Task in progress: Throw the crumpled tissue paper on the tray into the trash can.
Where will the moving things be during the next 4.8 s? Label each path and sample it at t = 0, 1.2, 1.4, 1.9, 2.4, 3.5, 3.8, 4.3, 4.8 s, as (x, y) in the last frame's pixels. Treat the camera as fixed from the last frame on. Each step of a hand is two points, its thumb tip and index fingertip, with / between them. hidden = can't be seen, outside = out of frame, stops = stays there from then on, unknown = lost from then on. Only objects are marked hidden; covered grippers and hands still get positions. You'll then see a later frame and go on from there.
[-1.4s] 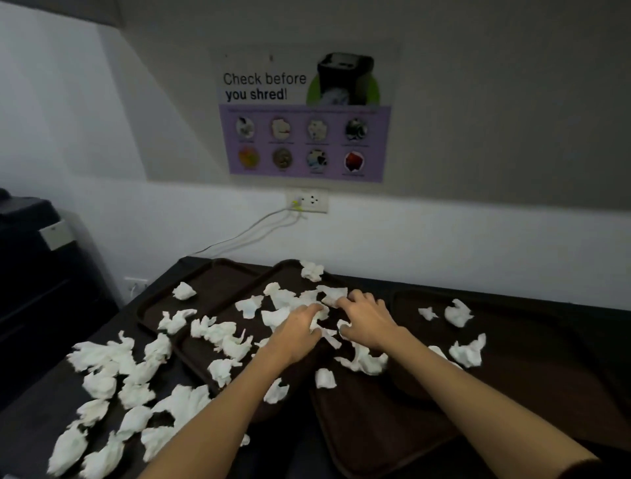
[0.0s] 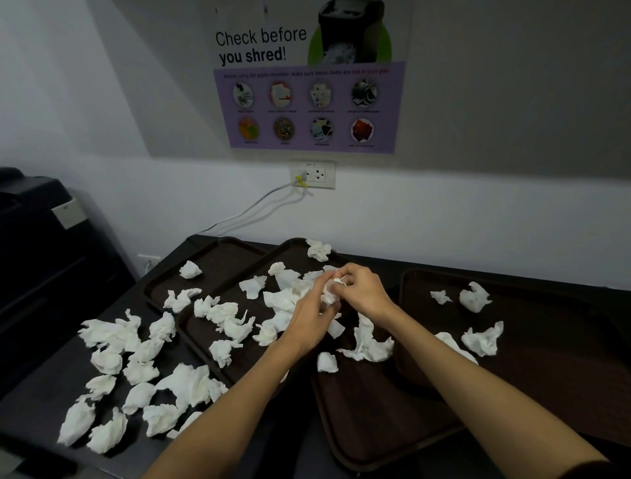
bunch of crumpled white tissues: (332, 291) (319, 296) (294, 292) (127, 347) outside outside outside stops
left hand: (338, 298)/(339, 274) (309, 302)/(302, 295) (285, 299)/(280, 291) (117, 360)/(115, 354) outside outside outside outside outside
right hand: (330, 284)/(333, 282) (343, 305)/(346, 295) (313, 297)/(315, 286) (149, 358)/(157, 344) outside outside outside outside (12, 416)/(23, 405)

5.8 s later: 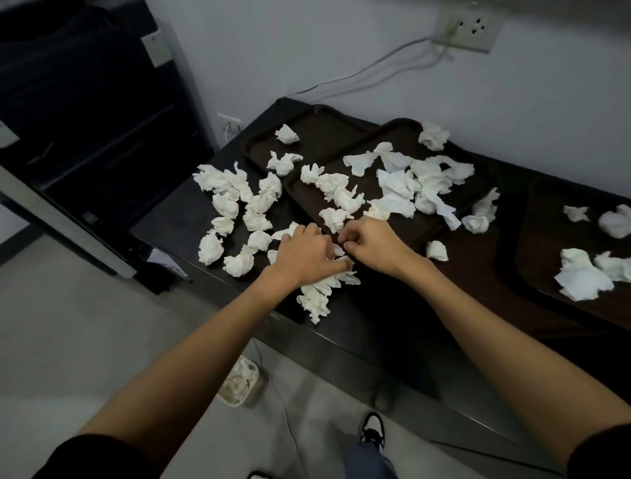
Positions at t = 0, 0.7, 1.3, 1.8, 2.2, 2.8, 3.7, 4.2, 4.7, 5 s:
crumpled white tissue: (345, 274) (338, 247) (299, 232) (285, 233) (252, 210) (122, 295) (218, 378) (222, 376) (180, 374) hidden
crumpled white tissue: (321, 284) (321, 284) (311, 269) (315, 241) (291, 206) (144, 292) (231, 368) (231, 373) (186, 376) hidden
left hand: (353, 263)/(331, 259) (342, 246)/(332, 241) (294, 229)/(295, 237) (290, 229)/(274, 245) (261, 211)/(239, 227) (134, 293)/(139, 297) (222, 378)/(220, 381) (222, 382)/(220, 379) (180, 342)/(169, 321) (169, 282)/(155, 253)
right hand: (350, 245)/(342, 242) (390, 235)/(378, 232) (310, 273)/(308, 251) (317, 252)/(317, 239) (294, 211)/(291, 202) (146, 292)/(152, 284) (233, 367)/(233, 362) (236, 365)/(233, 361) (175, 321)/(166, 313) (173, 261)/(161, 246)

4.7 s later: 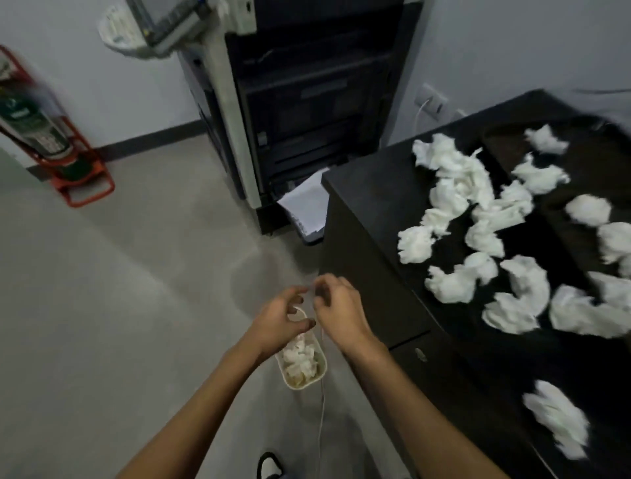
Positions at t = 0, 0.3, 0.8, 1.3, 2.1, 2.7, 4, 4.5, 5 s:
crumpled white tissue wad: (451, 284) (454, 285) (461, 286) (468, 287) (451, 275) (294, 273) (286, 343) (279, 339) hidden
crumpled white tissue wad: (509, 314) (509, 314) (509, 314) (509, 314) (510, 280) (334, 298) (294, 340) (282, 345) hidden
left hand: (314, 323)/(309, 290) (382, 270)/(378, 223) (512, 300)/(512, 267) (460, 304)/(473, 285) (449, 283)/(463, 262) (304, 281)/(298, 261) (283, 341)/(282, 337) (270, 309)/(270, 301) (304, 196)/(307, 185)
right hand: (321, 298)/(313, 282) (413, 250)/(404, 221) (560, 314)/(534, 281) (566, 322)/(546, 282) (513, 282)/(500, 270) (332, 304)/(324, 286) (301, 335)/(295, 321) (296, 311)/(291, 297) (344, 215)/(335, 193)

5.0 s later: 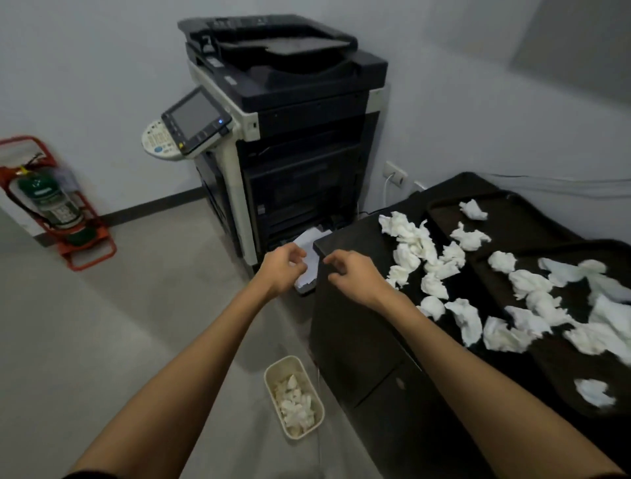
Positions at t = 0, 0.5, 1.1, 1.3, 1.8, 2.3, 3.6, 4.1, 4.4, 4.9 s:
crumpled white tissue ball: (397, 277) (397, 277) (405, 286) (414, 287) (423, 278) (330, 276) (286, 384) (286, 380) (286, 380) hidden
long crumpled white tissue: (465, 320) (465, 320) (465, 320) (468, 311) (476, 282) (391, 277) (293, 381) (290, 390) (290, 390) hidden
left hand: (304, 263)/(306, 255) (398, 284)/(397, 270) (407, 298)/(402, 279) (423, 298)/(413, 271) (427, 288)/(413, 269) (332, 281)/(323, 273) (289, 388)/(285, 381) (285, 385)/(276, 367) (271, 348)/(267, 330) (317, 249)/(318, 228)
right hand: (333, 276)/(325, 261) (460, 286)/(449, 271) (483, 309)/(472, 293) (463, 323)/(464, 299) (475, 292)/(465, 279) (386, 289)/(379, 276) (293, 383)/(294, 377) (301, 378)/(297, 366) (297, 349)/(294, 333) (356, 272)/(351, 253)

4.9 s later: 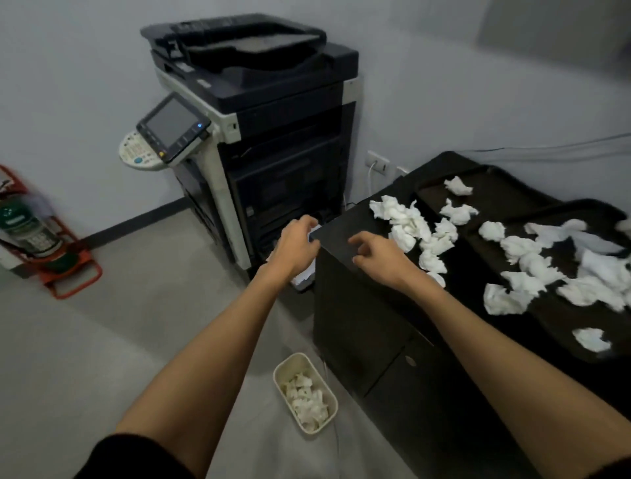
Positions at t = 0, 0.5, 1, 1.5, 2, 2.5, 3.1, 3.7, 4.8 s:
loosely crumpled white tissue: (505, 300) (505, 300) (516, 305) (528, 296) (469, 294) (473, 311) (353, 323) (287, 366) (301, 362)
ruffled white tissue wad: (497, 373) (497, 373) (497, 373) (497, 373) (494, 369) (492, 353) (372, 358) (311, 382) (307, 376)
left hand: (316, 239)/(314, 219) (440, 247)/(441, 228) (478, 296)/(472, 276) (534, 275)/(521, 281) (471, 297)/(467, 285) (476, 318)/(463, 292) (357, 334)/(357, 311) (286, 376)/(287, 362) (301, 341)/(302, 328)
right hand: (357, 257)/(350, 239) (524, 281)/(512, 262) (525, 310)/(510, 290) (538, 284)/(525, 269) (497, 376)/(485, 342) (501, 364)/(491, 350) (375, 362)/(370, 346) (307, 380)/(310, 371) (315, 345)/(314, 338)

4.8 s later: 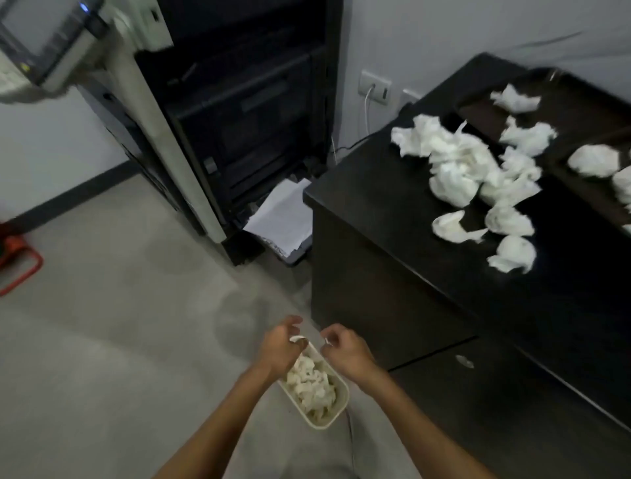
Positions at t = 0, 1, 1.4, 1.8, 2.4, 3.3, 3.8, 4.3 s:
small crumpled white tissue: (455, 228) (455, 228) (462, 242) (458, 223) (369, 240) (285, 368) (305, 387) (311, 385)
crumpled white tissue ball: (509, 220) (509, 220) (510, 210) (496, 218) (448, 192) (322, 359) (323, 381) (322, 392)
left hand: (303, 342)/(301, 322) (495, 199)/(488, 174) (468, 234)/(466, 221) (461, 214)/(467, 203) (387, 242)/(373, 230) (294, 375)/(291, 363) (309, 394)/(303, 379) (304, 382)/(294, 364)
right hand: (323, 347)/(320, 335) (587, 181)/(556, 171) (545, 202)/(513, 184) (508, 225)/(489, 201) (440, 203)/(430, 170) (318, 369)/(316, 360) (325, 385)/(322, 377) (331, 370)/(327, 358)

